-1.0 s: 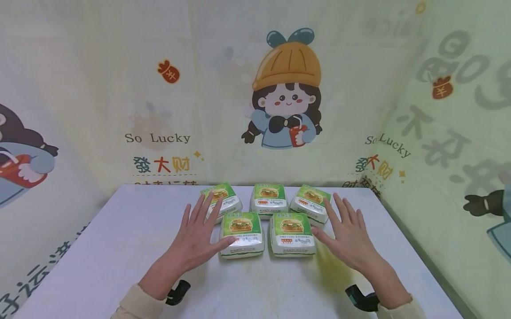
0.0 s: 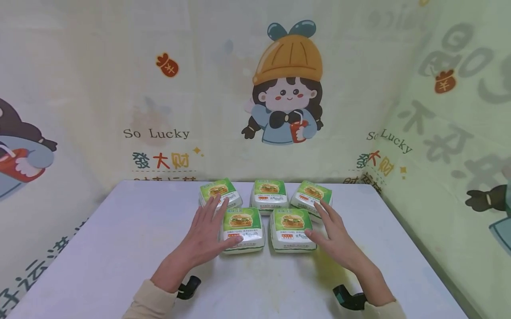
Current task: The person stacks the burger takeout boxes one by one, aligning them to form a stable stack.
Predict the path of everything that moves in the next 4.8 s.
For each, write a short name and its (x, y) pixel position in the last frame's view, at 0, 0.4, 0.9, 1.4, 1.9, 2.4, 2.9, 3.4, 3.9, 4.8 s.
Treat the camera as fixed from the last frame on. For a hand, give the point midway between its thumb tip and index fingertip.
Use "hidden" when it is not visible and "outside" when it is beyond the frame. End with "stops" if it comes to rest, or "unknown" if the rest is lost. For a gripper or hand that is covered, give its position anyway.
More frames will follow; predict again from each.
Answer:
green and white burger box: (242, 229) (242, 229) (243, 229) (243, 230) (243, 235) (251, 258) (248, 261) (251, 261) (253, 260) (265, 261)
green and white burger box: (292, 229) (292, 229) (292, 229) (292, 230) (292, 230) (295, 231) (296, 231) (300, 232) (306, 232) (313, 234)
right hand: (311, 218) (306, 222) (299, 226) (297, 230) (298, 230) (298, 232) (300, 232) (305, 232) (311, 231) (320, 234)

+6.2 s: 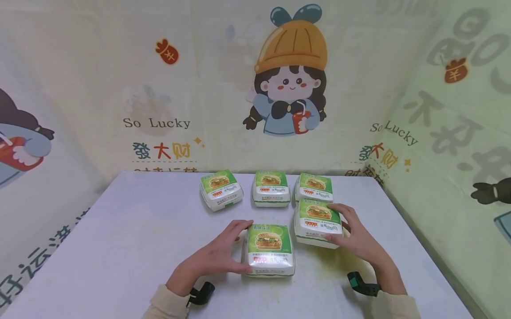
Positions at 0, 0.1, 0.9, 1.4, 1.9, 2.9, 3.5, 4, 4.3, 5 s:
green and white burger box: (269, 250) (269, 250) (270, 250) (270, 252) (269, 254) (269, 264) (271, 267) stops
green and white burger box: (318, 222) (318, 222) (315, 219) (307, 219) (301, 222) (285, 232) (276, 235) stops
right hand: (327, 222) (328, 221) (326, 218) (318, 220) (312, 223) (297, 231) (286, 236) stops

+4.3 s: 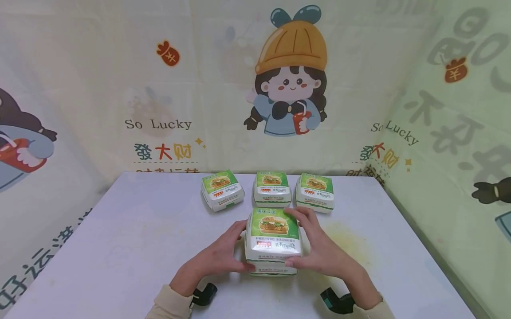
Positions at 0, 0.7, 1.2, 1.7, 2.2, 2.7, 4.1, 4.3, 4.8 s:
left hand: (256, 248) (256, 247) (256, 248) (256, 248) (252, 243) (259, 234) stops
right hand: (284, 237) (286, 238) (287, 238) (288, 237) (288, 237) (288, 237) (326, 193) stops

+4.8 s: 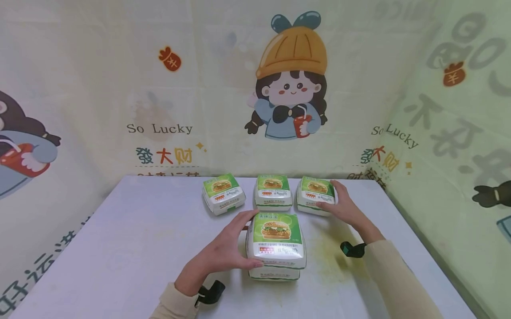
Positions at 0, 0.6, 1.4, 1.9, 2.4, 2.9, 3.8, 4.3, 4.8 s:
green and white burger box: (276, 240) (276, 241) (276, 241) (276, 241) (277, 241) (276, 241) (276, 242) (276, 245) (279, 254)
green and white burger box: (316, 196) (315, 196) (317, 196) (320, 195) (318, 193) (313, 191) (300, 197) (296, 202) (288, 216)
right hand: (326, 192) (322, 195) (326, 196) (331, 191) (330, 187) (327, 186) (314, 193) (310, 200) (303, 216)

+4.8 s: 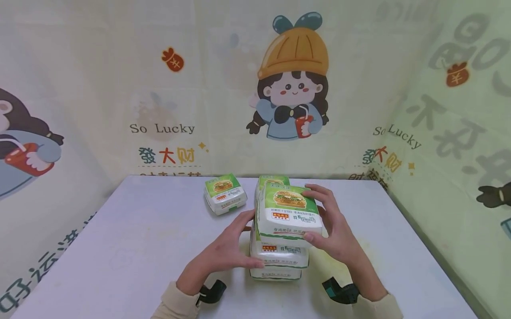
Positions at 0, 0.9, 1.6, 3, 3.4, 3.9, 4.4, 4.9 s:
green and white burger box: (289, 214) (282, 220) stops
left hand: (264, 238) (262, 240) (262, 240) (217, 198) (213, 192) stops

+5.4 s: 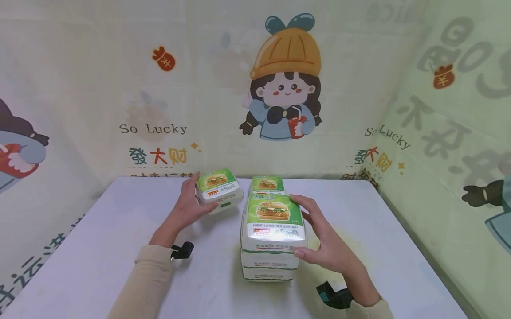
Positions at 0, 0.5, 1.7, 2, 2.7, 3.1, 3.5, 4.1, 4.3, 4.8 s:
green and white burger box: (274, 223) (275, 223) (275, 225) (274, 233) (271, 238) (269, 241) stops
green and white burger box: (220, 191) (221, 180) (247, 176) (259, 186) (274, 194) (274, 197) (274, 199) stops
left hand: (206, 188) (208, 182) (229, 174) (242, 184) (257, 194) (257, 199) (257, 204) stops
right hand: (293, 226) (294, 225) (296, 222) (295, 220) (293, 221) (292, 222) (292, 223) (296, 219) (301, 212) (300, 200)

